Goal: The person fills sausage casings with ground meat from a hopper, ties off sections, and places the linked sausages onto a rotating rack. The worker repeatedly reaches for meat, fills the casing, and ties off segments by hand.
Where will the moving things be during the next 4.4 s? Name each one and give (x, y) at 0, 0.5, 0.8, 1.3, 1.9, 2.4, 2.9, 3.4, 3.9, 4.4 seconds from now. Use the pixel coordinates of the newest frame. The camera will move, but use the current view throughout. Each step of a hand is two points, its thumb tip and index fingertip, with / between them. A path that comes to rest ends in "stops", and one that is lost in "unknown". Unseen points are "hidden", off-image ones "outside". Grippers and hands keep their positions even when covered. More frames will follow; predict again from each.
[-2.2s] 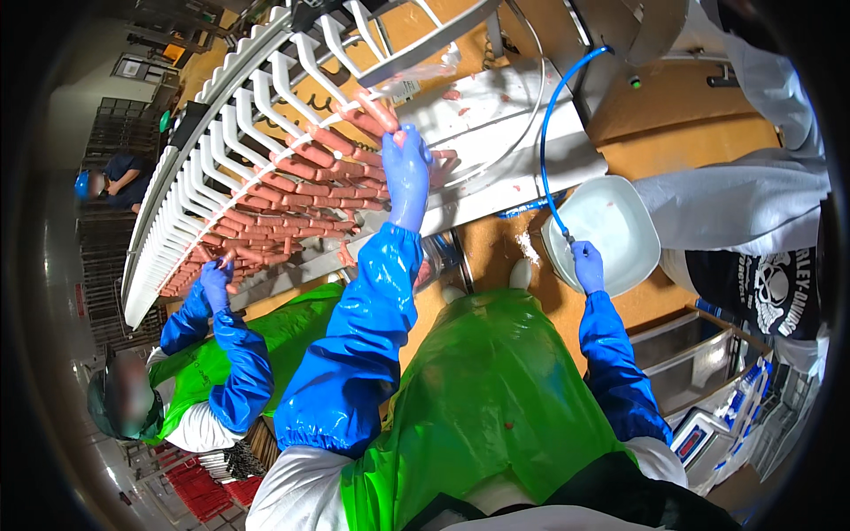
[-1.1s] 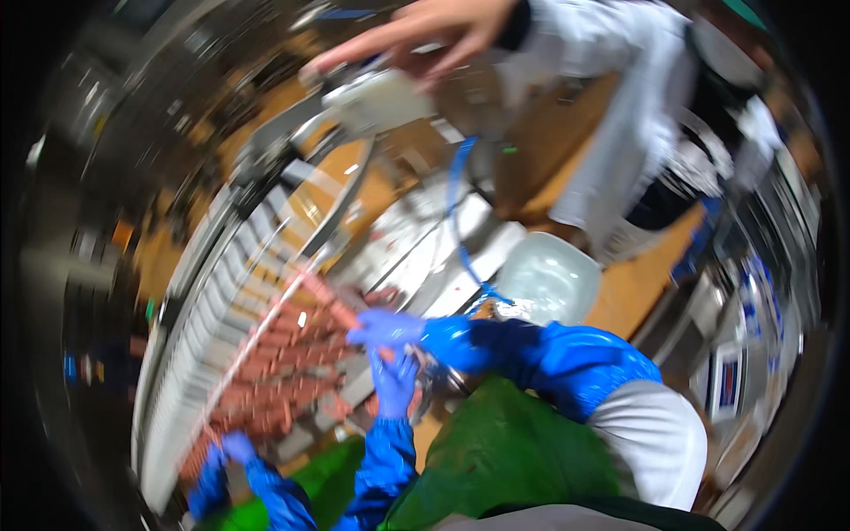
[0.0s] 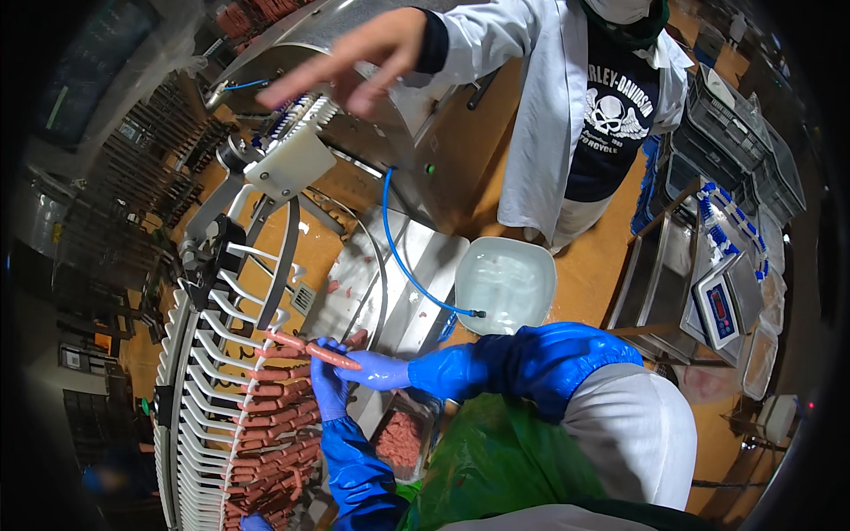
strand of linked sausages: (283, 402) (284, 407) (284, 415) (283, 432) (290, 424) (288, 430) (286, 440) (290, 430) (283, 438) (304, 408)
left hand: (313, 350)/(324, 340) (300, 369)/(290, 363) (321, 341)/(334, 343) (359, 371)/(344, 355) (339, 377)/(362, 383) (296, 348)/(299, 337) (351, 382)/(365, 380) (450, 497)/(456, 495) (384, 384)/(371, 372) (367, 360)/(372, 357)
right hand: (339, 372)/(339, 369) (362, 348)/(359, 355) (369, 345)/(372, 348) (356, 367)/(344, 362) (348, 381)/(348, 378) (344, 339)/(342, 340) (341, 384)/(352, 380) (354, 360)/(363, 356) (355, 365)/(359, 361) (360, 337)/(364, 347)

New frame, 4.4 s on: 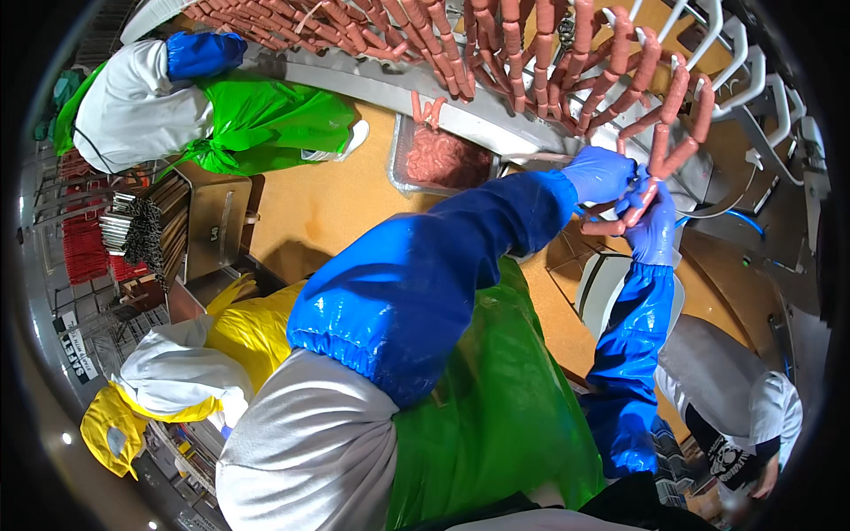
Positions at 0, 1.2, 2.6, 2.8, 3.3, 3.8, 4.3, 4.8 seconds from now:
strand of linked sausages: (545, 66) (518, 40) stops
left hand: (631, 179)/(626, 180) (435, 165)/(429, 144) (458, 136)/(460, 135) (443, 156)/(454, 138) (588, 241)/(587, 243) (647, 215)/(639, 231) (658, 241)/(652, 251) (630, 251)/(617, 252)
right hand: (655, 175)/(643, 175) (491, 110)/(494, 105) (522, 227)/(525, 228) (598, 267)/(607, 262) (630, 270)/(626, 268) (644, 282)/(646, 282) (654, 258)/(662, 259) (627, 326)/(619, 327)

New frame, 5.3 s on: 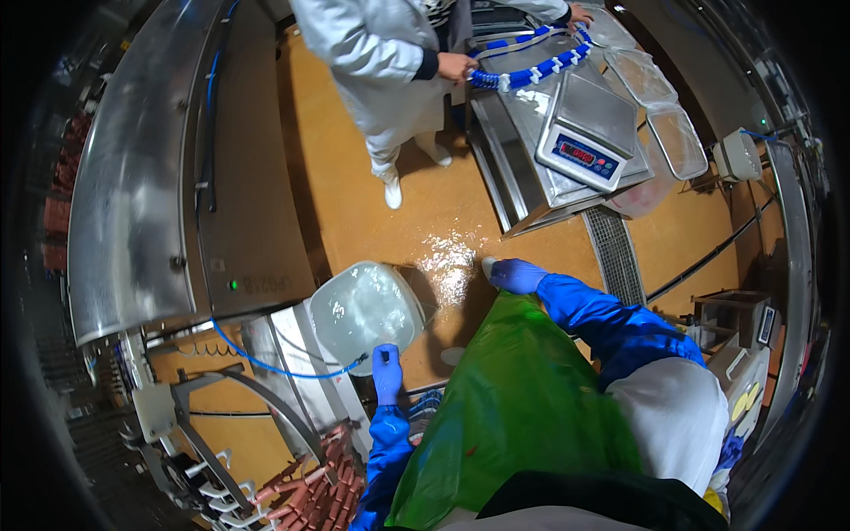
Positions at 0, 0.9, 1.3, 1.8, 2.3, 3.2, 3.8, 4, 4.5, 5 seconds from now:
left hand: (393, 348)/(389, 348) (418, 340)/(393, 340) (396, 361)/(376, 363) (430, 444)/(437, 442) (455, 465)/(459, 461) (456, 483)/(459, 479) (491, 480)/(494, 478) (473, 480)/(477, 477) (440, 486)/(444, 484) (296, 455)/(274, 452)
right hand: (492, 283)/(495, 278) (483, 240)/(484, 243) (453, 261)/(457, 262) (352, 313)/(355, 315) (242, 282)/(244, 275) (320, 409)/(306, 404) (310, 409)/(304, 408) (341, 378)/(339, 377) (417, 465)/(399, 458) (341, 357)/(340, 354)

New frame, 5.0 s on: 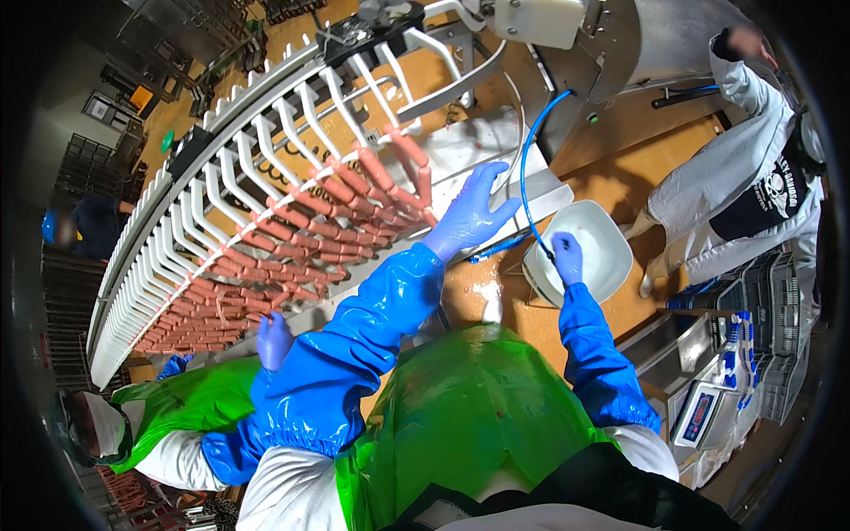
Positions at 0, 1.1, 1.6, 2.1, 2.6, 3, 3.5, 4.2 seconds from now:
strand of linked sausages: hidden (477, 74) (477, 134) (465, 139) (445, 148) (459, 140) (435, 145) (445, 138)
left hand: (515, 204)/(503, 169) (479, 109)/(468, 95) (473, 151)/(483, 153) (449, 164)/(464, 162) (438, 170)/(455, 174) (442, 158)/(452, 158) (393, 205)/(387, 194) (423, 164)/(425, 174)
right hand: (554, 239)/(555, 237) (560, 261)/(559, 253) (510, 215)/(504, 216) (484, 198)/(473, 204) (465, 197)/(456, 204) (462, 195)/(462, 205) (411, 208)/(436, 233) (458, 191)/(458, 209)

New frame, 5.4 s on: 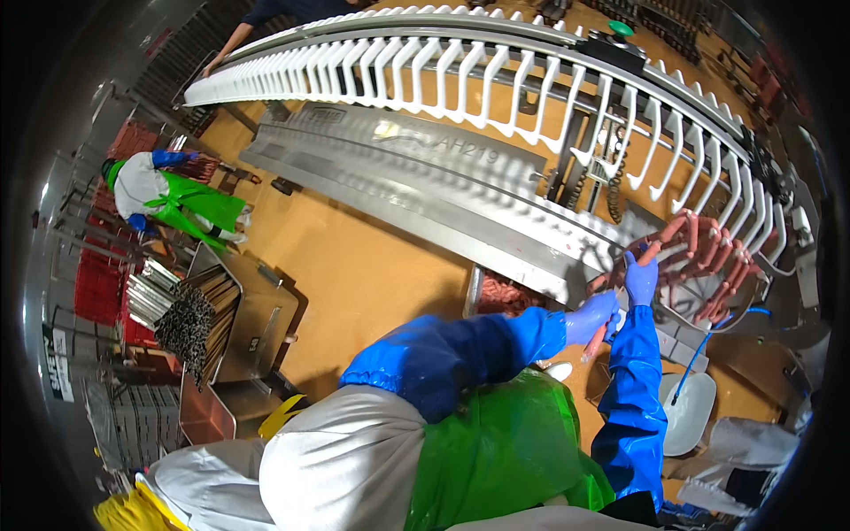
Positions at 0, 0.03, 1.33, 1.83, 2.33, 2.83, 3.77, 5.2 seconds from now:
strand of linked sausages: (691, 255) (691, 259) (675, 251) (668, 254) (655, 248) (630, 229) (605, 224) (605, 224)
left hand: (612, 292)/(612, 311) (606, 297)/(604, 315) (623, 285)/(624, 279) (607, 279)/(600, 281) (578, 309)/(572, 303) (604, 187)/(599, 154) (533, 363)/(535, 357) (609, 369)/(617, 365)
right hand: (626, 253)/(637, 247) (626, 252)/(635, 245) (650, 287)/(644, 281) (615, 285)/(612, 284) (613, 246)/(604, 248) (643, 335)/(634, 332) (649, 410)/(657, 408) (647, 392)/(643, 392)

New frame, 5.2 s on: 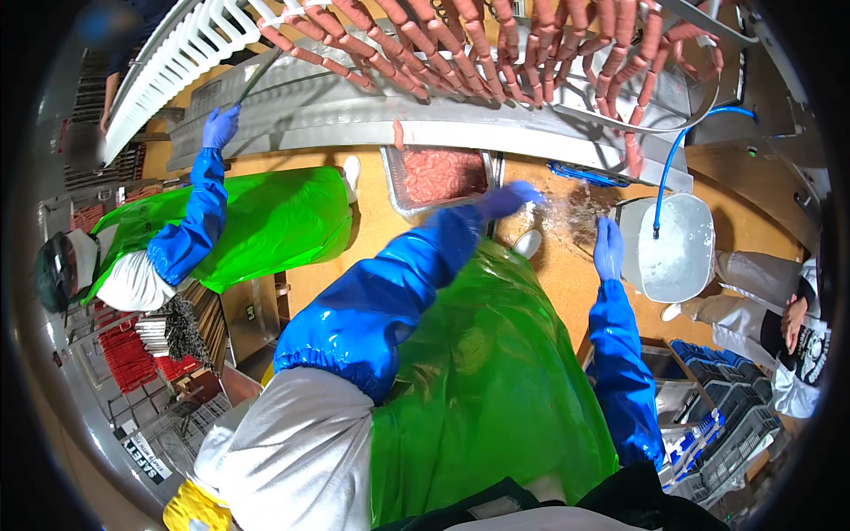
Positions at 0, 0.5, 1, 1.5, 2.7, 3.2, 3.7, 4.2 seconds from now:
blue water hose: (671, 153) (671, 153) (671, 153) (673, 137) (683, 137) (704, 130) stops
strand of linked sausages: (465, 56) (451, 59) (444, 42) (444, 42) (444, 42) (444, 42) (488, 39) (480, 63)
left hand: (530, 204)/(540, 197) (415, 135)/(402, 111) (429, 167)/(423, 144) (462, 197)/(462, 184) (612, 155)/(617, 179) (585, 72)/(553, 27) (551, 77)/(553, 71) (504, 180)/(505, 173)
right hand: (602, 223)/(600, 222) (601, 316)/(599, 316) (583, 280)/(579, 278) (650, 223)/(644, 223) (676, 218)/(666, 211) (636, 151)/(633, 151) (629, 161)/(627, 162) (653, 126)/(646, 128)

